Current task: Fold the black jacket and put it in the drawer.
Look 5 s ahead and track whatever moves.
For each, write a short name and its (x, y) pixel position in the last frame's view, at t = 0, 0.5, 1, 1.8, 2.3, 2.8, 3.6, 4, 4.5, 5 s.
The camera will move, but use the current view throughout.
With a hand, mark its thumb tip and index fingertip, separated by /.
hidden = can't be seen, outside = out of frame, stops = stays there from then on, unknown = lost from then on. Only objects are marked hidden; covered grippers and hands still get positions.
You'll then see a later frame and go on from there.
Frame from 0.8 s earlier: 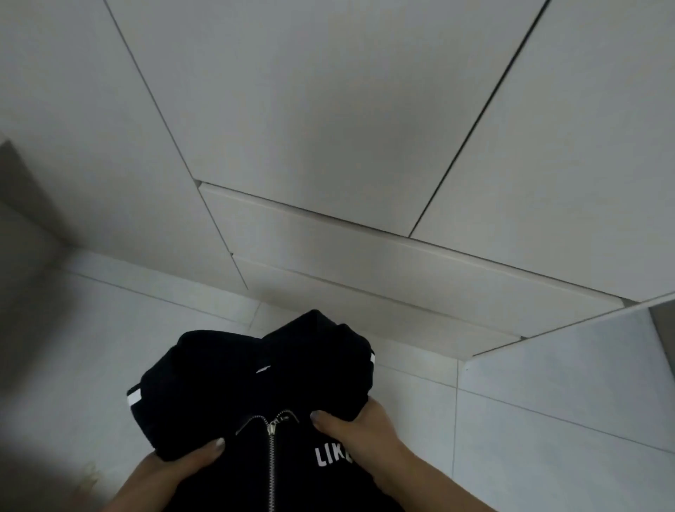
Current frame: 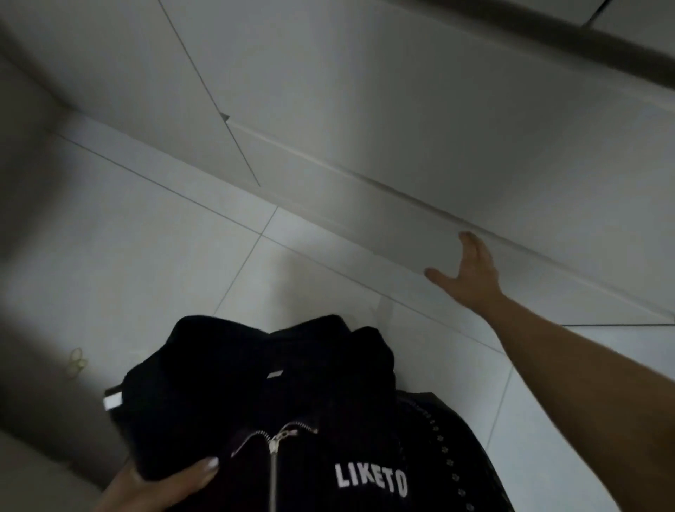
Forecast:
black zip jacket: hidden (288, 406) (287, 415) (244, 481) outside outside (517, 386) (502, 337) (498, 311) (512, 306)
white lower wardrobe drawer: (422, 243) (417, 233) (412, 250) (398, 289) (408, 297) (418, 305) stops

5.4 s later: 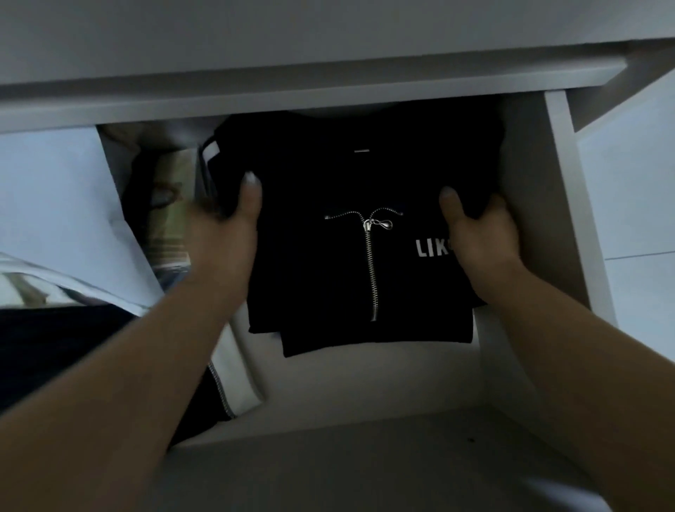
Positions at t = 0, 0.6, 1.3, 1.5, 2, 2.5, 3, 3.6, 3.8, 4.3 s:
black zip jacket: (362, 220) (366, 228) (357, 227) (361, 233) (354, 240) (351, 218) (344, 224) (347, 207) (319, 210) (354, 203)
left hand: (252, 173)/(235, 185) (297, 309)/(279, 314) (256, 279)/(264, 283) (269, 299)/(283, 310) (247, 284)/(204, 263) (345, 204)/(290, 153) (358, 236)/(295, 150) (283, 189)/(267, 195) (284, 184)/(254, 183) (322, 192)/(239, 167)
right hand: (445, 188)/(466, 196) (440, 308)/(462, 318) (431, 290)/(439, 288) (437, 304)/(449, 308) (439, 285)/(486, 260) (388, 185)/(428, 137) (376, 189)/(407, 131) (413, 203)/(430, 190) (387, 205)/(418, 184) (417, 183)/(470, 148)

